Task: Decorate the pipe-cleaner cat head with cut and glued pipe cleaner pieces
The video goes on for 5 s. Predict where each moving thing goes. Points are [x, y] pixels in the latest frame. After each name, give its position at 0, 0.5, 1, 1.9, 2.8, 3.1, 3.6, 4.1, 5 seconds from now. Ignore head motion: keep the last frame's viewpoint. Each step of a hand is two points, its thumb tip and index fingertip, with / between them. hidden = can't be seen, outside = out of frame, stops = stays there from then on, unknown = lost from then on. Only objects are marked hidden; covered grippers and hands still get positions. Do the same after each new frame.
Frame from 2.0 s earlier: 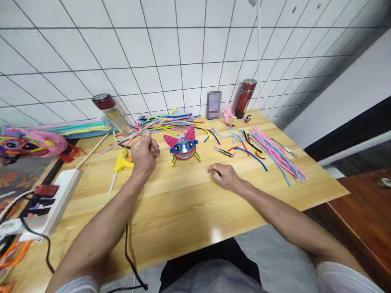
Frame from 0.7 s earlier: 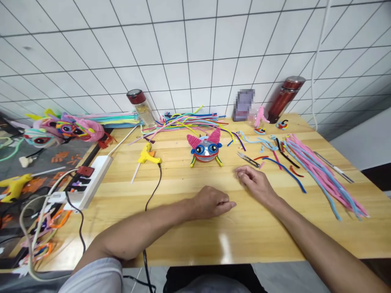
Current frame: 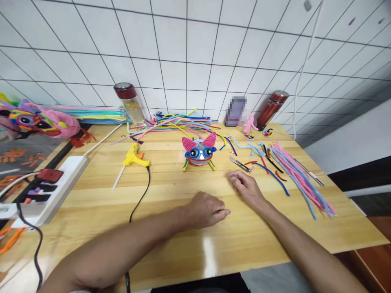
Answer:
dark blue pipe cleaner: [272, 173] [272, 173] [272, 173] [272, 173] [272, 173] [266, 168] [270, 165] [262, 177] [264, 180]
right hand: [231, 178]/[227, 178] [229, 182]/[226, 182] [231, 180]/[227, 180] [329, 153]/[325, 154] [272, 172]/[270, 172] [268, 169]/[265, 168] [275, 167]/[270, 166] [263, 175]/[259, 176] [270, 165]/[270, 167]

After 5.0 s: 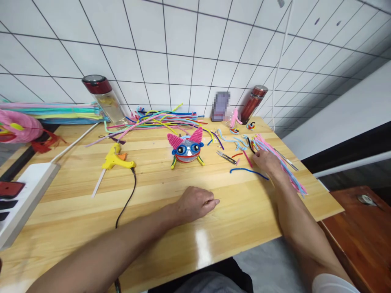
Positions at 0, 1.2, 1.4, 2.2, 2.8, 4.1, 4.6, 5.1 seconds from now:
short magenta pipe cleaner piece: [247, 158] [247, 158] [247, 158] [247, 158] [255, 145] [205, 160] [200, 157] [193, 141]
left hand: [215, 201]/[204, 209] [216, 201]/[204, 208] [215, 201]/[204, 208] [215, 201]/[204, 209] [216, 196]/[207, 204] [197, 161]/[196, 168] [193, 159]/[196, 164] [198, 169]/[202, 176]
right hand: [253, 155]/[253, 157] [254, 147]/[252, 147] [245, 148]/[245, 146] [248, 151]/[248, 150] [259, 152]/[257, 151] [215, 157]/[213, 160] [211, 153]/[209, 156] [201, 137]/[198, 140]

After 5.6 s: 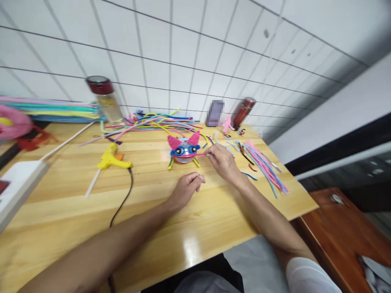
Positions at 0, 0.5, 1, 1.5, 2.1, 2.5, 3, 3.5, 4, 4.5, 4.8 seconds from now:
dark blue pipe cleaner: [247, 174] [247, 174] [243, 171] [238, 166] [219, 182] [218, 190] [221, 191] [228, 199] [235, 187] [226, 185] [229, 189]
short magenta pipe cleaner piece: [199, 155] [227, 172] stops
left hand: [204, 177]/[205, 184] [210, 187]/[203, 196] [215, 201]/[207, 210] [214, 192]/[211, 194] [208, 183]/[211, 185] [211, 187]/[214, 184] [213, 190]/[215, 189] [218, 203]/[216, 205] [214, 191]/[211, 182] [213, 188]/[214, 187] [213, 190]/[213, 193]
right hand: [209, 153]/[206, 156] [254, 162]/[249, 161] [247, 173]/[244, 172] [248, 168]/[248, 172] [227, 187]/[225, 183] [217, 190]/[215, 194] [218, 192]/[226, 207] [230, 201]/[235, 212] [233, 190]/[240, 203] [225, 188]/[231, 201] [230, 193]/[235, 203]

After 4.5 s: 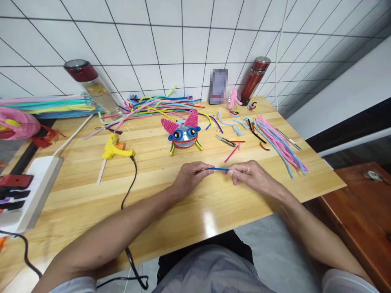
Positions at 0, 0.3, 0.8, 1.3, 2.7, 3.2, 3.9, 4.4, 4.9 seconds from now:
dark blue pipe cleaner: [223, 169] [227, 173] [232, 176] [224, 166] [209, 169] [221, 177] [222, 177] [225, 181] [227, 174]
left hand: [214, 171]/[215, 170] [213, 173]/[215, 177] [217, 180]/[215, 183] [218, 193]/[218, 159] [218, 174]/[214, 173] [215, 173]/[212, 178] [214, 173]/[212, 179] [215, 175]/[207, 182] [216, 177]/[216, 170]
right hand: [227, 171]/[234, 183] [232, 176]/[240, 185] [239, 177]/[244, 185] [227, 170]/[231, 179] [215, 174]/[218, 184] [229, 182]/[230, 191] [230, 181]/[228, 186] [234, 185]/[234, 190] [236, 180]/[237, 185]

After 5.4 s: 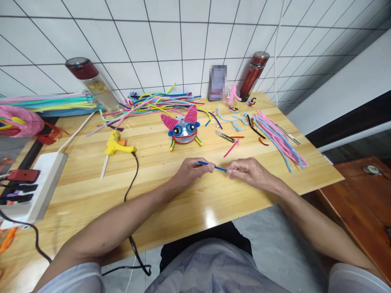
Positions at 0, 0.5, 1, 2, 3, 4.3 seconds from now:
dark blue pipe cleaner: [219, 168] [224, 166] [219, 161] [215, 158] [221, 154] [187, 115]
left hand: [214, 167]/[214, 170] [211, 162]/[210, 174] [207, 158]/[203, 175] [210, 160]/[208, 162] [212, 164]/[209, 149] [172, 128]/[169, 122]
right hand: [226, 172]/[229, 177] [236, 166]/[235, 169] [223, 167]/[220, 161] [221, 154]/[223, 157] [231, 153]/[229, 155] [196, 109]/[193, 114]

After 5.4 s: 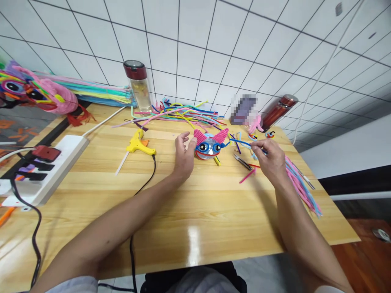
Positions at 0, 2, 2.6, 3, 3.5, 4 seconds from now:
dark blue pipe cleaner: [246, 143] [250, 175] stops
long yellow pipe cleaner: [211, 122] [244, 104] [244, 196] [240, 193] [239, 194] [299, 246]
left hand: [194, 138]/[190, 133] [232, 203]/[228, 207] [232, 176]/[232, 194] [239, 196]/[234, 207] [242, 198]/[239, 210] [243, 195]/[235, 186]
right hand: [252, 147]/[249, 147] [268, 116]/[268, 122] [277, 191]/[279, 197] [272, 189]/[270, 190] [277, 176]/[266, 173] [256, 178]/[254, 187]

